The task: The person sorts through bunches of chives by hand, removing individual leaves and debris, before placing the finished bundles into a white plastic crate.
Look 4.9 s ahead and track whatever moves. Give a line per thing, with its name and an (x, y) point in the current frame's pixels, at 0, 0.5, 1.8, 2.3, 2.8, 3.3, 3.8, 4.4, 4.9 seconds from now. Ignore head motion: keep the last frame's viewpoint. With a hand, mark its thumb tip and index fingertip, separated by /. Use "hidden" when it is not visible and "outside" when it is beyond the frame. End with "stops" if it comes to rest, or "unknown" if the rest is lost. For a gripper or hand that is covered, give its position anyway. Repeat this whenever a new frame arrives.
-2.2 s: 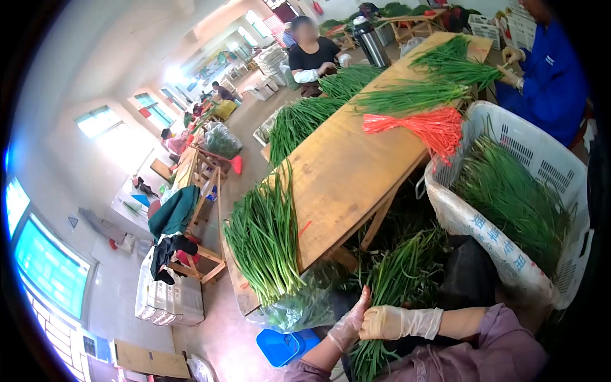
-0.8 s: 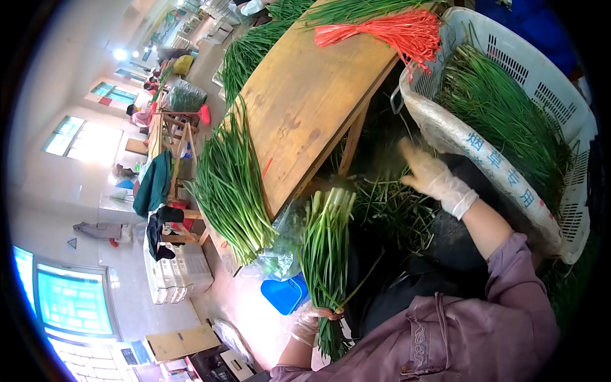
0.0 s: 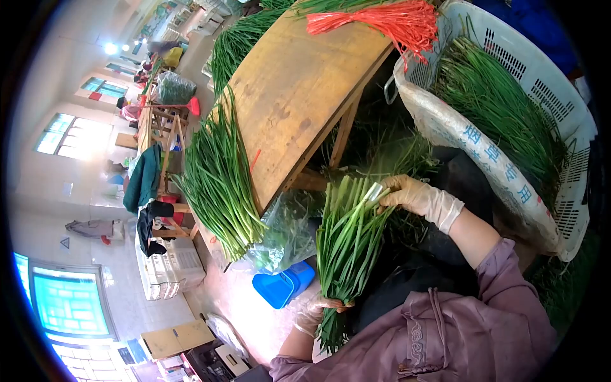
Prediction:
bunch of green chives: (346, 253) (336, 253) (352, 251) (344, 252) (348, 254) (344, 255) (335, 254) (329, 256) (337, 255)
left hand: (338, 301)/(350, 291) (337, 301)/(345, 289) (344, 298)/(349, 282) (342, 293)/(345, 274) (339, 298)/(342, 280) (337, 285)/(324, 259) (311, 281)/(311, 255) (296, 286)/(295, 259) (310, 284)/(305, 255)
right hand: (381, 198)/(376, 197) (377, 193)/(374, 182) (391, 166)/(394, 170) (352, 236)/(355, 230) (359, 166)/(361, 151) (355, 204)/(354, 199) (360, 202)/(361, 195) (375, 171)/(366, 163) (382, 211)/(376, 208)

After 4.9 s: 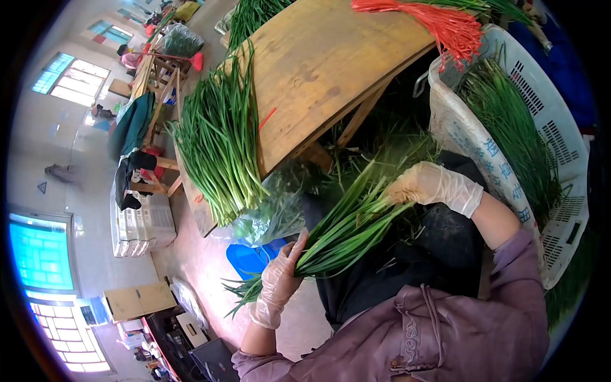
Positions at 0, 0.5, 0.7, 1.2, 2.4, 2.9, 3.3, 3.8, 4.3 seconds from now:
left hand: (304, 264)/(306, 231) (310, 272)/(320, 243) (308, 274)/(317, 245) (310, 269)/(319, 241) (313, 271)/(320, 245) (317, 278)/(317, 262) (318, 280)/(324, 261) (320, 273)/(324, 256) (326, 276)/(334, 260)
right hand: (399, 198)/(392, 194) (394, 170)/(393, 176) (415, 132)/(416, 141) (377, 182)/(374, 180) (396, 152)/(391, 144) (395, 198)/(391, 158) (383, 175)/(383, 159) (393, 128)/(383, 139) (359, 200)/(353, 193)

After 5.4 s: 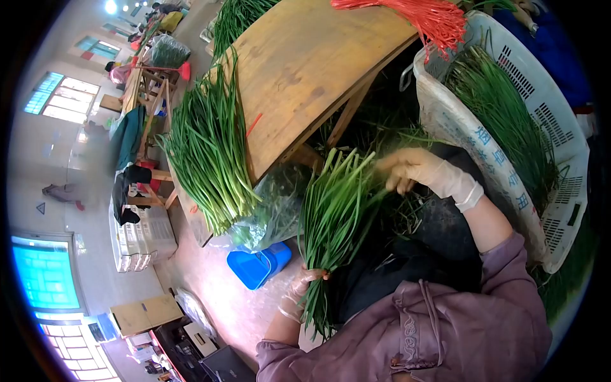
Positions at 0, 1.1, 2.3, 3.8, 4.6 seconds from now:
bunch of green chives: (332, 229) (330, 234) (332, 236) (314, 31) (306, 32)
left hand: (322, 275)/(325, 264) (321, 288)/(329, 272) (320, 288)/(327, 277) outside (334, 152)/(337, 132)
right hand: (393, 160)/(384, 159) (371, 186)/(376, 184) (376, 191)/(374, 189) (395, 170)/(390, 172) (379, 40)/(373, 28)

